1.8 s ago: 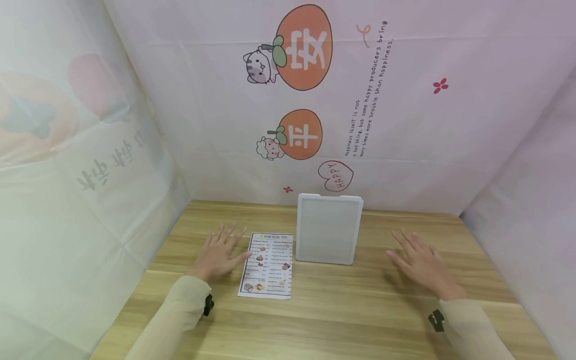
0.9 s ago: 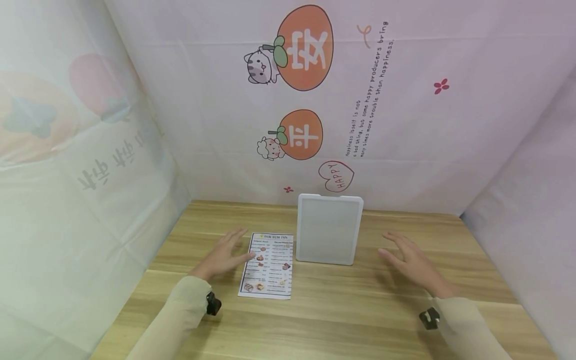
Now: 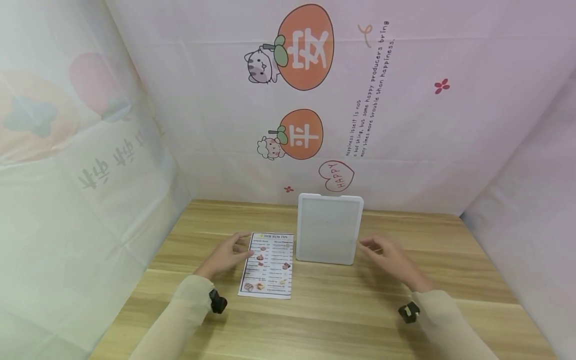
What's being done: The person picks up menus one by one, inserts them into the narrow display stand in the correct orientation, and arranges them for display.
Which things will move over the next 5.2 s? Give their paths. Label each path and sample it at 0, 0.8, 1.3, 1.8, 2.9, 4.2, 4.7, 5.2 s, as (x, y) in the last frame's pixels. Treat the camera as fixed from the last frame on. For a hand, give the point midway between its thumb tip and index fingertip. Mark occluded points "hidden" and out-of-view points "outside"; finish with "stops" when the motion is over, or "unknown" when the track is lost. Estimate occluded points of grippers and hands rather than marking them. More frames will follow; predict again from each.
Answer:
printed dim sum menu sheet: (268, 265) (268, 265) (268, 265) (268, 265) (269, 265) (266, 255) (266, 249) (267, 241)
left hand: (257, 243) (255, 250) (253, 253) (254, 253) (254, 254) (252, 247) (250, 242) (251, 236)
right hand: (366, 246) (328, 256) (314, 259) (305, 261) (299, 260) (296, 257) (295, 248) (293, 242)

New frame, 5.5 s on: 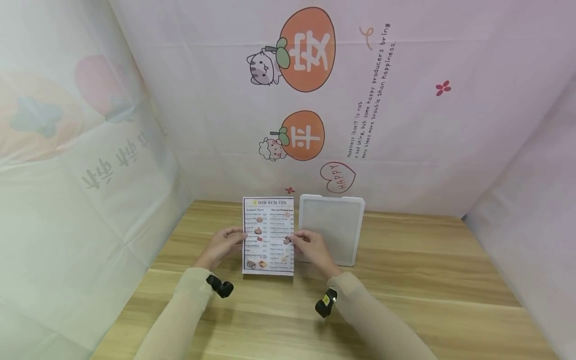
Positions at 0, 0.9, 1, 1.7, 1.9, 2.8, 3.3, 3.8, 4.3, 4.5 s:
printed dim sum menu sheet: (268, 236) (279, 219) (281, 217) (302, 203) (307, 197) (326, 173) (334, 162) (341, 154) stops
left hand: (253, 233) (261, 217) (263, 215) (283, 199) (288, 194) (306, 170) (312, 161) (317, 154) stops
right hand: (294, 237) (306, 221) (309, 219) (331, 205) (336, 201) (357, 177) (365, 163) (373, 155) stops

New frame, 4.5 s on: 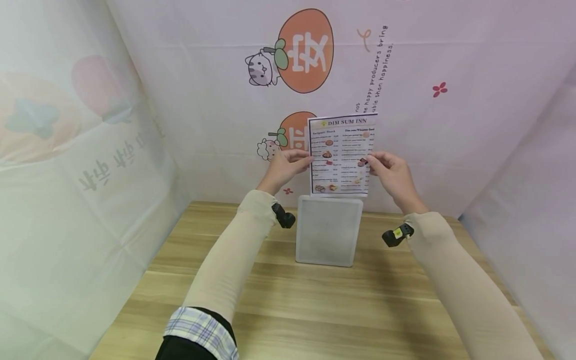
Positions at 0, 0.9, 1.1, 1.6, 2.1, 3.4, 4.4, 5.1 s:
printed dim sum menu sheet: (341, 156) (341, 156) (340, 158) (335, 159) (333, 163) (334, 170) (334, 177) (334, 184)
left hand: (318, 158) (319, 158) (317, 159) (313, 161) (311, 162) (313, 168) (314, 174) (313, 181)
right hand: (372, 156) (373, 158) (371, 158) (365, 160) (363, 162) (363, 170) (363, 179) (363, 187)

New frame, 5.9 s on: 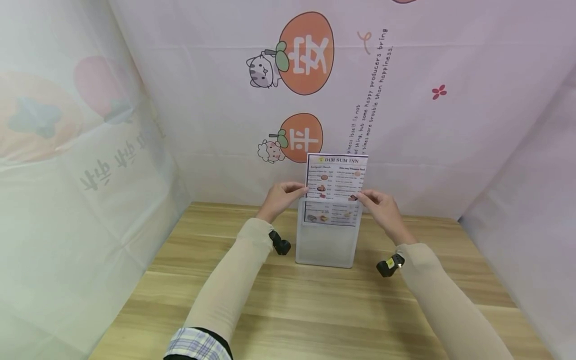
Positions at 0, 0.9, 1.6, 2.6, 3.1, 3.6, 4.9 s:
printed dim sum menu sheet: (334, 191) (332, 194) (333, 194) (332, 196) (332, 198) (331, 201) (330, 207)

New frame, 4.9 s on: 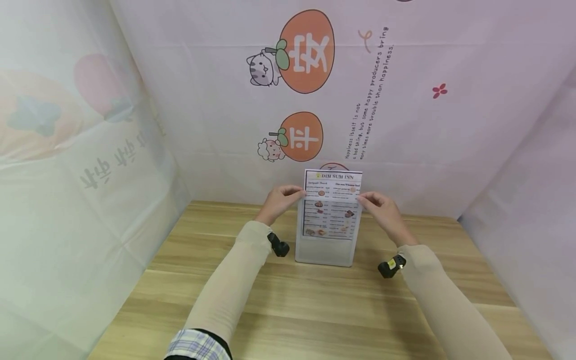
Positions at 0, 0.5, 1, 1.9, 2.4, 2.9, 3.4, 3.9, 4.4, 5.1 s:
printed dim sum menu sheet: (330, 206) (330, 206) (330, 206) (330, 209) (330, 212) (329, 215) (329, 215) (329, 216) stops

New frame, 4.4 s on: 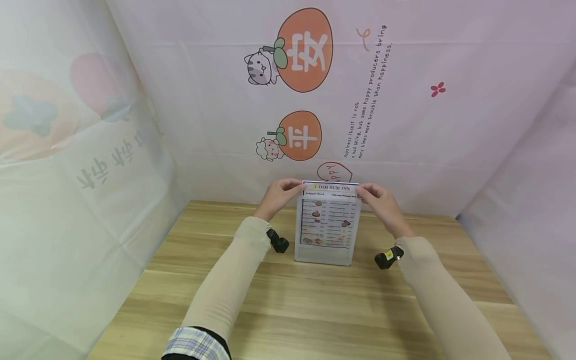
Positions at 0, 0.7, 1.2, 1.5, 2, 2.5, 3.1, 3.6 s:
printed dim sum menu sheet: (328, 216) (328, 219) (328, 222) (327, 222) (327, 222) (327, 222) (327, 223) (326, 228)

